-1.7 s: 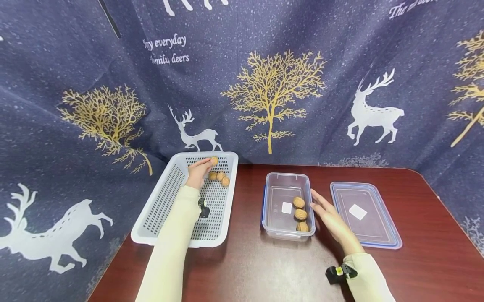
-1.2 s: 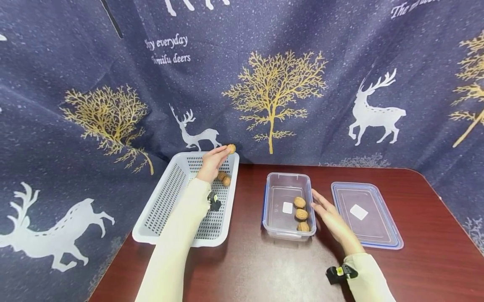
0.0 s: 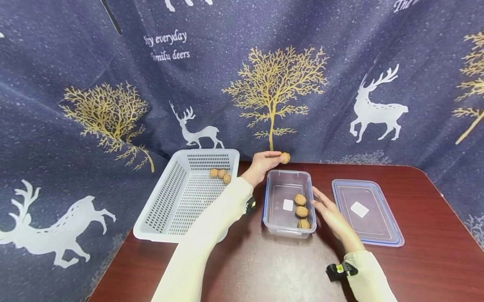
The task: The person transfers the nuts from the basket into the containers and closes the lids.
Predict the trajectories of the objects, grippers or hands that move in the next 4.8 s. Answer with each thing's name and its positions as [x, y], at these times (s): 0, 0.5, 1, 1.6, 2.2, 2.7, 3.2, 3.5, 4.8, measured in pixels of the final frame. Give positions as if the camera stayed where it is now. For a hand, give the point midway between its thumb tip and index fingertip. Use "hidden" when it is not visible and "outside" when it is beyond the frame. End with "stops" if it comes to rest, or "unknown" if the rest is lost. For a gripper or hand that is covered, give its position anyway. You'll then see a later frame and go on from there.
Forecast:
walnut: [285, 158] [293, 176] [298, 185] [297, 187] [301, 190] stops
left hand: [282, 156] [291, 173] [296, 183] [297, 185] [294, 171] [270, 145] [234, 141] [218, 147] [209, 169]

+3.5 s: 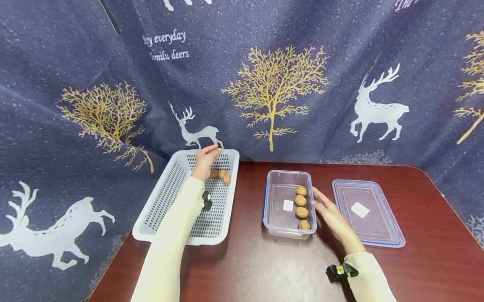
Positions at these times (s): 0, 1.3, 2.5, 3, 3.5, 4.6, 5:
walnut: [214, 174] [214, 174] [214, 172] [214, 163] [221, 154] [259, 142] [273, 148]
left hand: [218, 147] [209, 169] [211, 173] [210, 164] [219, 154] [255, 142] [270, 147]

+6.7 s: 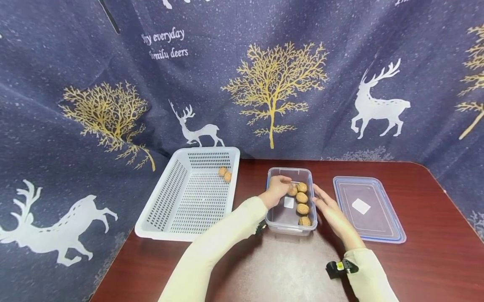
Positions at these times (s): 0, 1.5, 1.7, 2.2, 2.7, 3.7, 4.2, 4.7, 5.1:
walnut: [222, 171] [222, 171] [222, 171] [222, 171] [222, 171] [222, 171] [219, 163] [224, 150] [237, 142]
left hand: [293, 184] [232, 139] [224, 144] [218, 157] [219, 166] [220, 171] [217, 163] [222, 148] [234, 140]

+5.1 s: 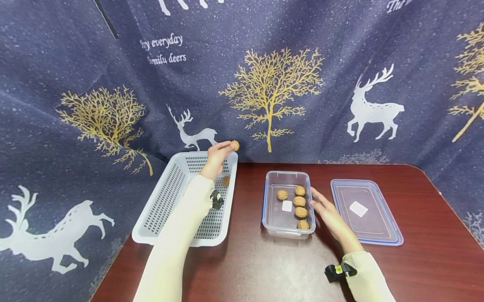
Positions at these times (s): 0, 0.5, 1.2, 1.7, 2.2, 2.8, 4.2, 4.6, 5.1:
walnut: [234, 145] [253, 144] [279, 156] [286, 173] [290, 182] [289, 195] stops
left hand: [232, 143] [251, 142] [277, 154] [285, 170] [289, 181] [280, 167] [221, 163] [224, 172] [224, 179]

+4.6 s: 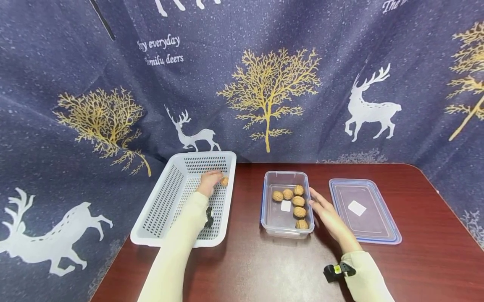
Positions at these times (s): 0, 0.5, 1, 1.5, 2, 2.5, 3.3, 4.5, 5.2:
walnut: [225, 181] [225, 182] [224, 181] [219, 174] [222, 166] [231, 158] [262, 158] [290, 198] [292, 200]
left hand: [223, 173] [223, 179] [222, 178] [219, 171] [220, 164] [228, 156] [258, 154] [290, 196] [292, 199]

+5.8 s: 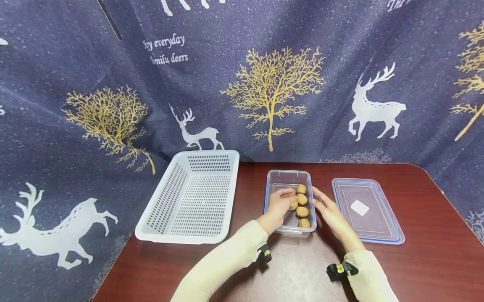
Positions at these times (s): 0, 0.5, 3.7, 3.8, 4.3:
clear plastic lid with blue rim: [368, 210] [368, 210] [342, 183] [338, 180] [310, 173]
left hand: [295, 195] [308, 193] [327, 193] [322, 190] [291, 184]
right hand: [313, 194] [322, 192] [364, 185] [359, 183] [332, 178]

